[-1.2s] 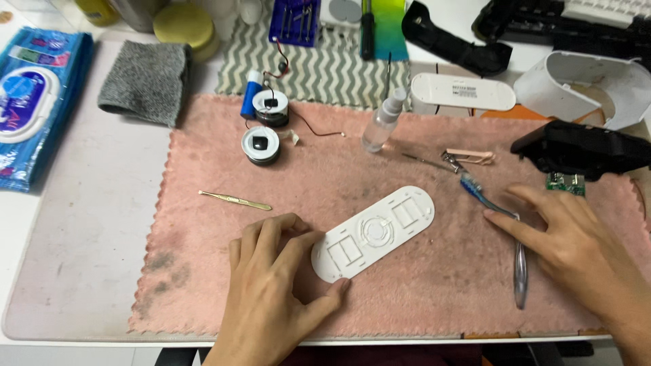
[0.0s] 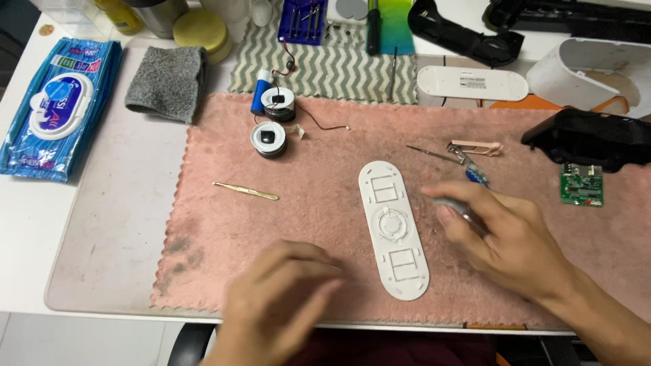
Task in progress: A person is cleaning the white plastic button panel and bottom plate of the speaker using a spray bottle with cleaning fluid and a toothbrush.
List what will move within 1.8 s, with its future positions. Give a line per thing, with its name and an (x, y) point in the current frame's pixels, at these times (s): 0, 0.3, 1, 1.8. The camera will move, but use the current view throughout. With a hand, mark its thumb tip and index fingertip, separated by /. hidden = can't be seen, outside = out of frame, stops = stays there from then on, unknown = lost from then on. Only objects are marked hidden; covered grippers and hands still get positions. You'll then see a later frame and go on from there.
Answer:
small clear spray bottle: (460, 210) (463, 277) (355, 94) (363, 92)
blue and gray toothbrush: (479, 180) (479, 180) (479, 180) (538, 217)
left hand: (339, 290)/(341, 281) (297, 274)/(282, 256) (413, 327)/(384, 196) (408, 327)/(410, 176)
right hand: (443, 222)/(428, 199) (455, 286)/(434, 262) (373, 97)/(381, 46) (532, 244)/(528, 220)

